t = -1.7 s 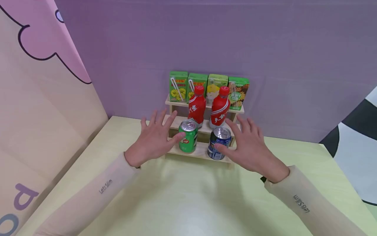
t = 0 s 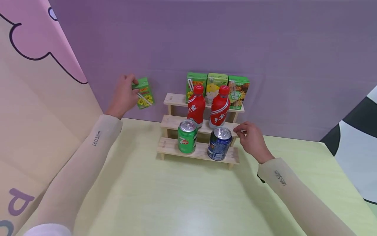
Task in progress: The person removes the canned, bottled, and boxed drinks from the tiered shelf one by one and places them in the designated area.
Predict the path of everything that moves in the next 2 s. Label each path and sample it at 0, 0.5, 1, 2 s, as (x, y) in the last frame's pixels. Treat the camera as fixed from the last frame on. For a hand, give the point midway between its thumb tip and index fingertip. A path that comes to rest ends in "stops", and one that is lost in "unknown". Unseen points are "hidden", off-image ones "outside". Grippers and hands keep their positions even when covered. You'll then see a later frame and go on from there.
green juice box with straw: (143, 93) (133, 118) (136, 121) (130, 115)
left hand: (148, 89) (137, 113) (141, 115) (200, 82)

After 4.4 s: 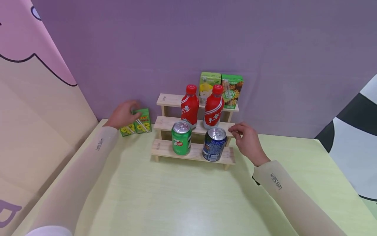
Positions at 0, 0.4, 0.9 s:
left hand: (150, 112) (161, 99) (199, 82)

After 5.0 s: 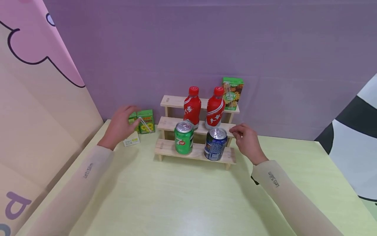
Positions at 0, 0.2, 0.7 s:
left hand: (150, 116) (162, 108) (213, 93)

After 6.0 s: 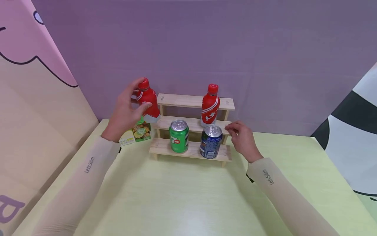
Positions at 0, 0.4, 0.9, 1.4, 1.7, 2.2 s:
red bottle: (147, 102) (127, 125) (120, 138) (118, 133) stops
left hand: (158, 94) (138, 118) (131, 130) (136, 124) (160, 113) (206, 95)

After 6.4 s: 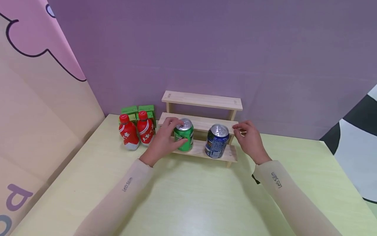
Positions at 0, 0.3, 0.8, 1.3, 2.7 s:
green 7-Up can: (184, 135) (172, 137) (145, 146) (132, 149) (131, 149)
left hand: (192, 132) (180, 134) (155, 141) (142, 145) (227, 139)

